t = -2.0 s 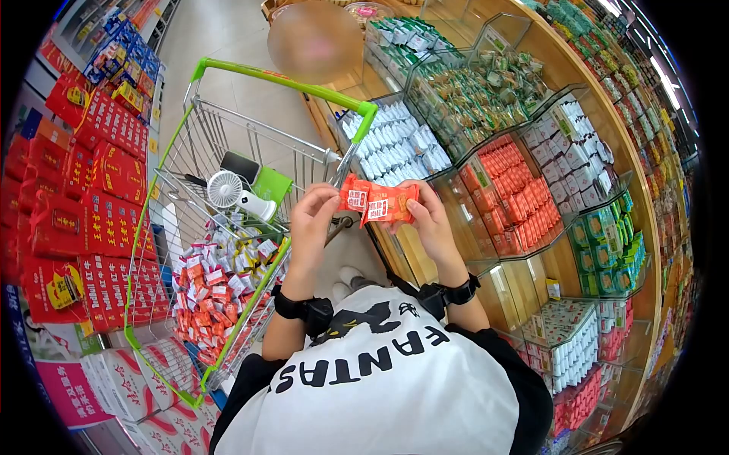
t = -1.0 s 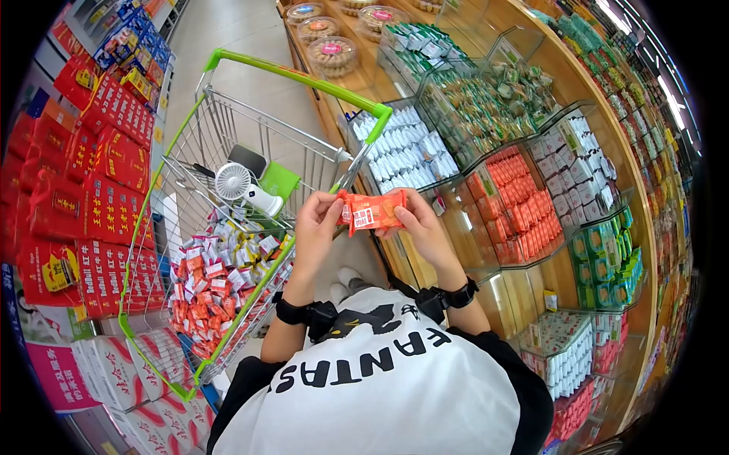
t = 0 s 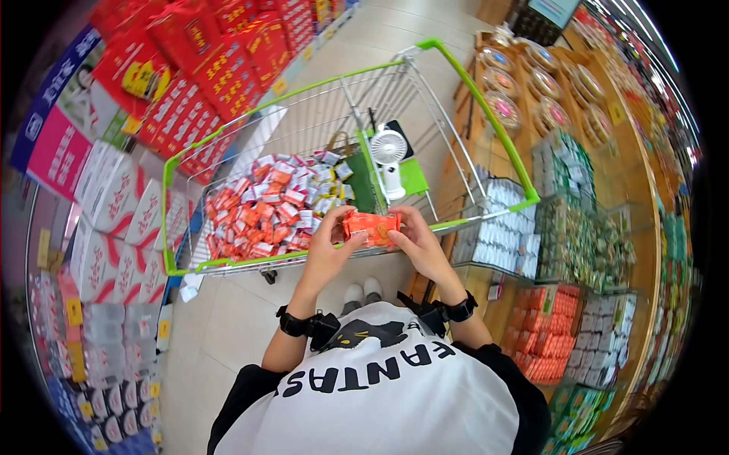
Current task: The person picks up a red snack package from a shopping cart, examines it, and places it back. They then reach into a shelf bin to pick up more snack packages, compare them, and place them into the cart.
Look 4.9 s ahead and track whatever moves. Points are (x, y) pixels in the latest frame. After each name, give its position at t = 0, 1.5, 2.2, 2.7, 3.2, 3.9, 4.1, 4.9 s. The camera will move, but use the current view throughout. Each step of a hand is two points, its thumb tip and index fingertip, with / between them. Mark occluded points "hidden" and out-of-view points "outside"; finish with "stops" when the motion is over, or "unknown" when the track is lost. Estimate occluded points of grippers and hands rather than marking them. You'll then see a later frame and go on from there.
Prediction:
left hand: (364, 232)/(352, 209) (225, 248)/(224, 239) (284, 265)/(292, 262) (351, 242)/(359, 238) (411, 243)/(416, 243) (493, 277)/(494, 282) (509, 283)/(508, 288) (520, 323)/(519, 325)
right hand: (390, 231)/(391, 208) (276, 211)/(276, 193) (360, 234)/(350, 229) (451, 234)/(441, 222) (510, 263)/(504, 253) (548, 321)/(548, 313) (553, 332)/(555, 326) (547, 341)/(557, 341)

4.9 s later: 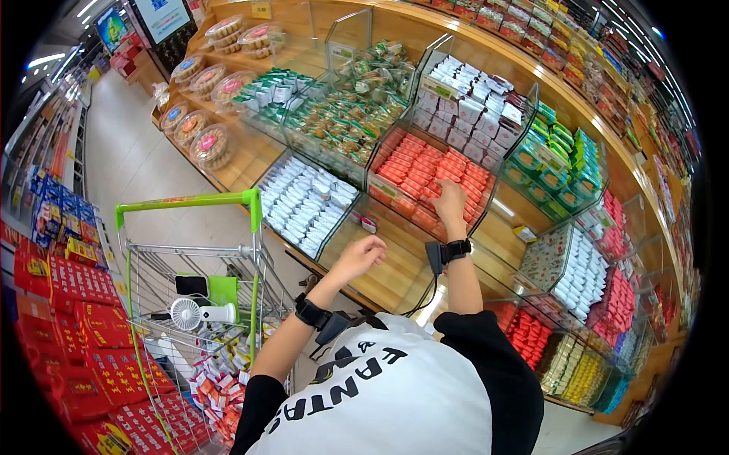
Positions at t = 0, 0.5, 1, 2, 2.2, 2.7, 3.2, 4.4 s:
red snack packets: hidden hidden (435, 180) (296, 239) (275, 257) (259, 289) (254, 308) (227, 412)
left hand: (380, 248)/(385, 247) (379, 249)/(384, 248) (371, 248)/(375, 244) (298, 250)/(277, 228) (280, 268)/(252, 246) (254, 305)/(234, 286) (239, 330)/(229, 316) (230, 430)/(220, 429)
right hand: (431, 195)/(438, 181) (434, 198)/(435, 183) (424, 182)/(436, 172) (333, 247)/(322, 211) (296, 277)/(284, 233) (266, 290)/(264, 277) (261, 306)/(259, 294) (230, 410)/(223, 398)

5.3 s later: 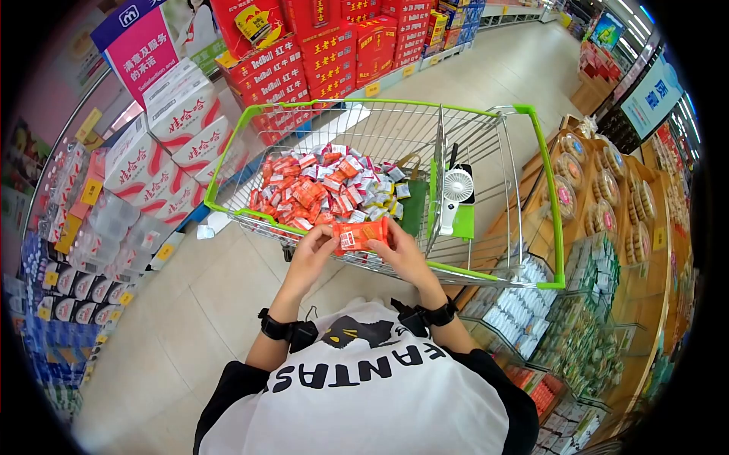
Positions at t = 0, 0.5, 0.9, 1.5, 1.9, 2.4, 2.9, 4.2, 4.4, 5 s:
red snack packets: (360, 235) (349, 237) (338, 241) (329, 211) hidden hidden hidden hidden hidden hidden
left hand: (337, 236)/(337, 238) (330, 238)/(332, 241) (319, 240)/(322, 243) (309, 218)/(312, 220) (294, 203)/(299, 198) (317, 242)/(324, 241) (358, 243)/(364, 242) (500, 326)/(501, 330) (510, 347)/(509, 351) (499, 369)/(498, 373)
right hand: (368, 242)/(375, 223) (361, 235)/(365, 229) (349, 231)/(353, 227) (339, 206)/(346, 207) (340, 193)/(343, 177) (375, 232)/(369, 225) (428, 243)/(424, 234) (530, 413)/(533, 409) (512, 444)/(513, 445) (517, 429)/(526, 434)

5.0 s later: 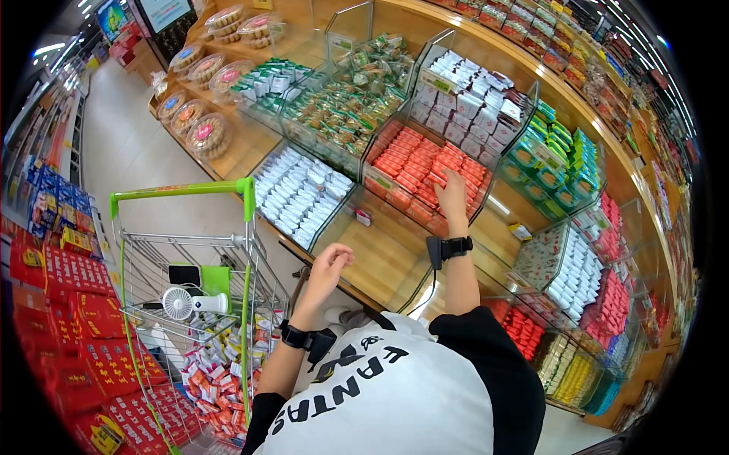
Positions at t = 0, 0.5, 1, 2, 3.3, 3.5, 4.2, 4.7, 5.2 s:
red snack packets: hidden hidden hidden (423, 169) (276, 300) (261, 314) (232, 360) (222, 382) (221, 412)
left hand: (344, 251)/(350, 249) (344, 253)/(349, 251) (348, 255)/(354, 252) (351, 256)/(356, 255) (262, 295)/(262, 286) (246, 314)/(246, 304) (215, 371)/(217, 360) (211, 398)/(213, 385) (220, 426)/(224, 424)
right hand: (438, 181)/(446, 167) (433, 179)/(438, 163) (437, 180)/(438, 163) (426, 177)/(430, 158) (293, 303)/(278, 275) (281, 318)/(267, 297) (239, 356)/(227, 345) (225, 375)/(212, 369) (218, 404)/(207, 400)

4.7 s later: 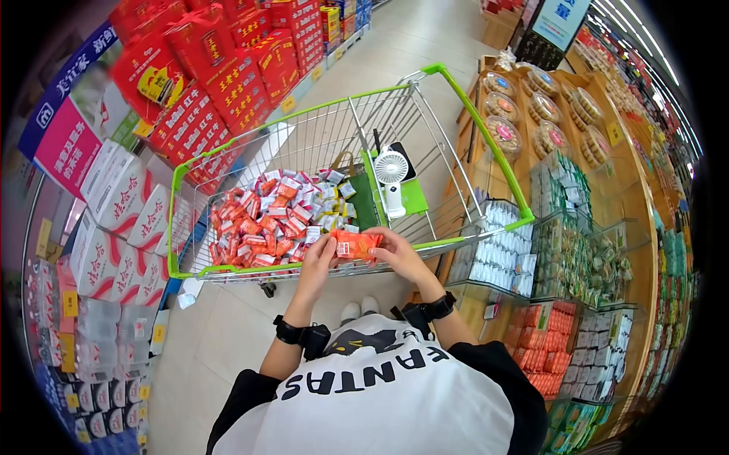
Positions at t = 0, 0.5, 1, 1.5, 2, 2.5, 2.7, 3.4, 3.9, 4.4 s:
red snack packets: (357, 246) (309, 247) (288, 251) (294, 248) (298, 253) (305, 256) (307, 256) (314, 256) stops
left hand: (331, 236)/(341, 233) (288, 247)/(289, 250) (274, 266)/(270, 266) (278, 261)/(274, 264) (278, 265)/(279, 265) (289, 269)/(290, 272) (290, 269)/(291, 274) (300, 270)/(303, 272) stops
right hand: (370, 248)/(365, 231) (323, 243)/(317, 228) (302, 242)/(294, 229) (308, 240)/(303, 229) (313, 244)/(309, 234) (319, 246)/(312, 238) (321, 246)/(314, 239) (327, 244)/(321, 238) (330, 242)/(324, 236) (329, 247)/(328, 240)

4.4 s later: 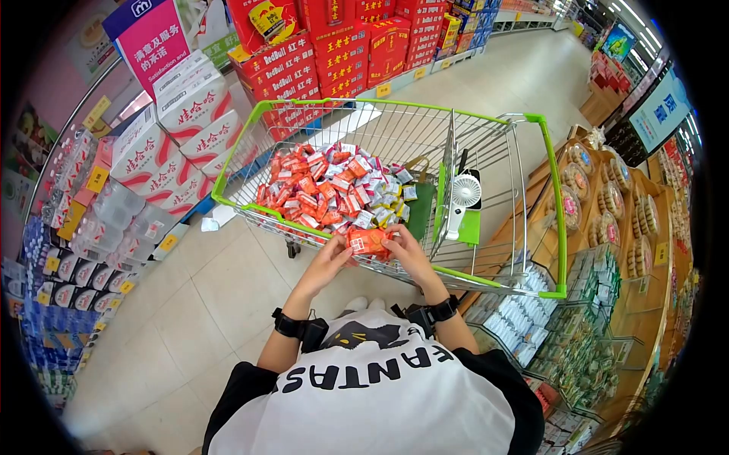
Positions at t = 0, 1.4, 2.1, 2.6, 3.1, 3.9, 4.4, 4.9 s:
left hand: (351, 247)/(352, 246) (318, 236)/(324, 235) (381, 247)/(385, 247) (426, 255)/(429, 258) (474, 288)/(477, 290) (515, 347)/(515, 351) (520, 376)/(519, 379) (512, 389)/(510, 392)
right hand: (385, 238)/(385, 231) (361, 224)/(357, 221) (420, 234)/(416, 228) (513, 266)/(510, 258) (565, 388)/(567, 382) outside (511, 453)/outside (518, 433)/(525, 439)

